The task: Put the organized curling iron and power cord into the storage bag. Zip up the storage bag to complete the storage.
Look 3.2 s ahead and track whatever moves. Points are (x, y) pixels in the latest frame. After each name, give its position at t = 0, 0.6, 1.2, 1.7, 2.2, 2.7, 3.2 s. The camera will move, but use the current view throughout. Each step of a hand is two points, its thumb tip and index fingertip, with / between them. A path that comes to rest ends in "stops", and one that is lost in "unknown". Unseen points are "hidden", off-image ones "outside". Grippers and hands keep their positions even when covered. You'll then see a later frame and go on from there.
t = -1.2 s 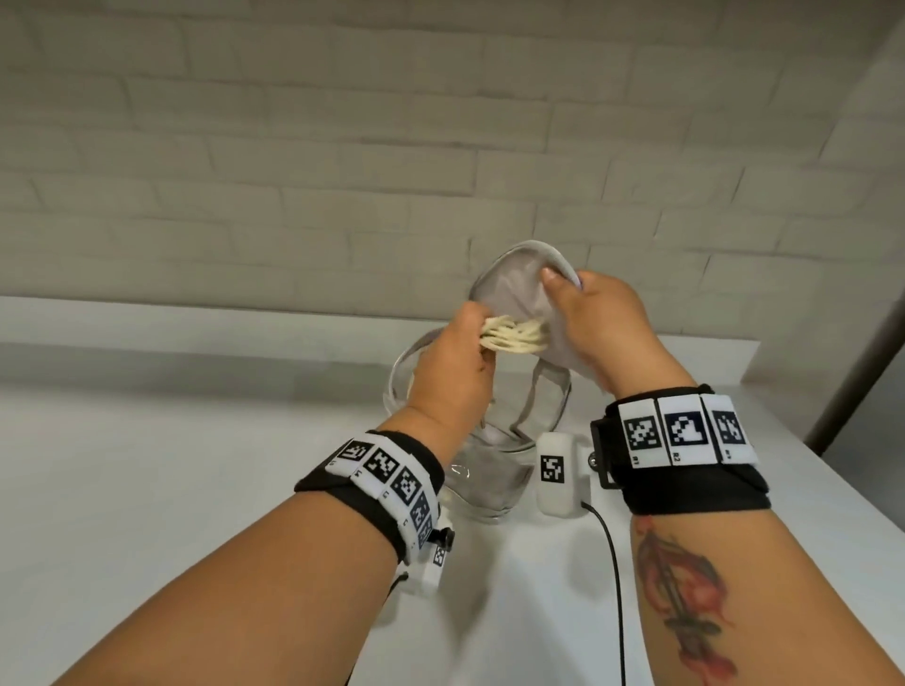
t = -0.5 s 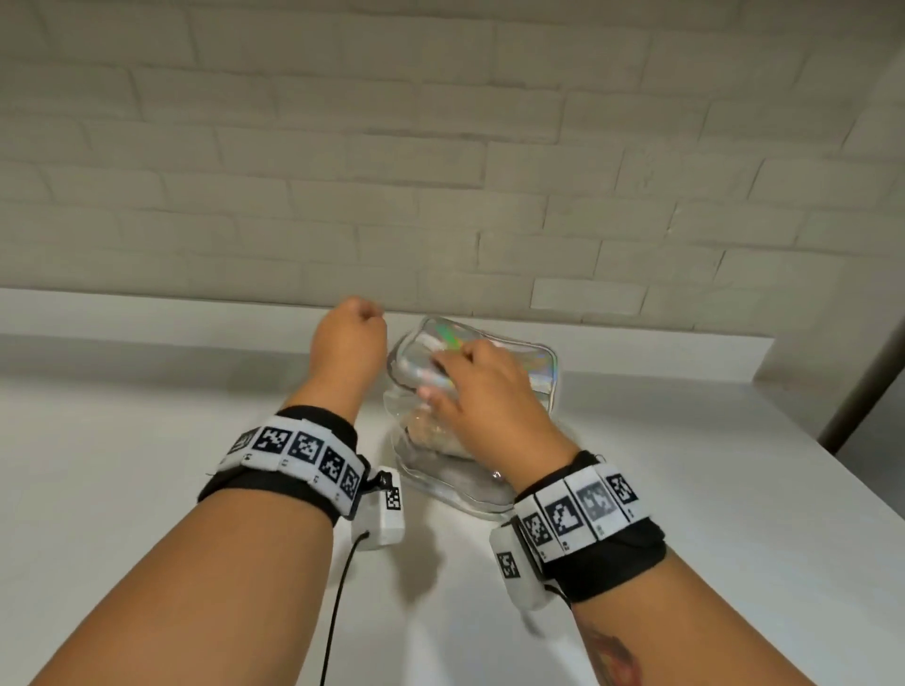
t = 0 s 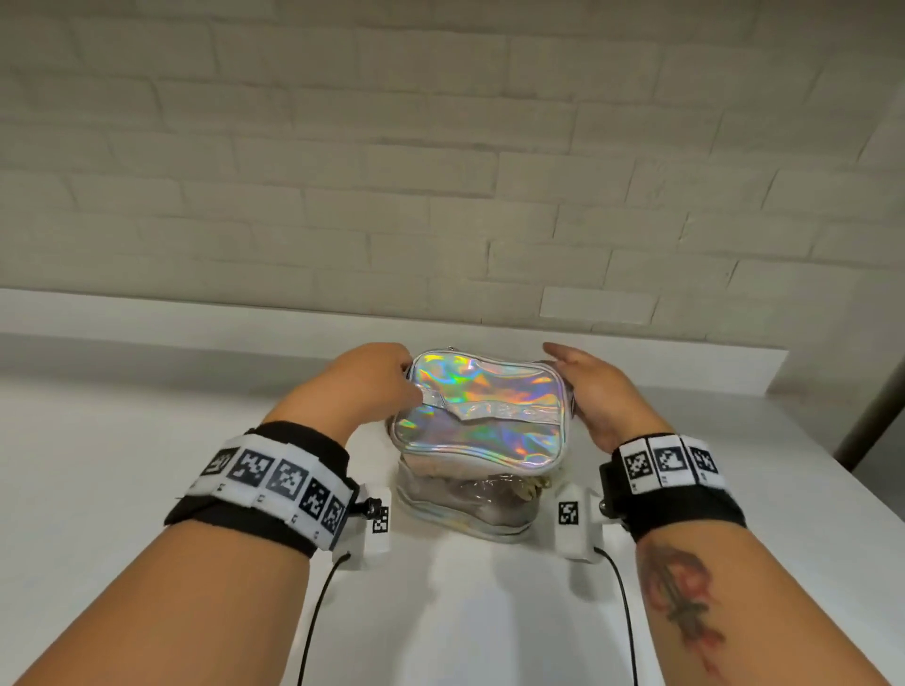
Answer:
clear storage bag with holographic lid: (478, 441) (490, 462) (451, 422) (438, 425) (440, 438) (448, 451) (468, 433)
left hand: (404, 399)/(407, 387) (512, 379)/(496, 387) (424, 330)/(416, 334) (408, 308)/(399, 321) (394, 362)/(412, 366) (399, 373)/(409, 371) (402, 384)/(407, 390)
right hand: (556, 368)/(540, 348) (534, 374)/(527, 377) (495, 416)/(500, 425) (483, 358)/(473, 349) (440, 360)/(431, 346) (434, 359)/(451, 370) (498, 347)/(506, 359)

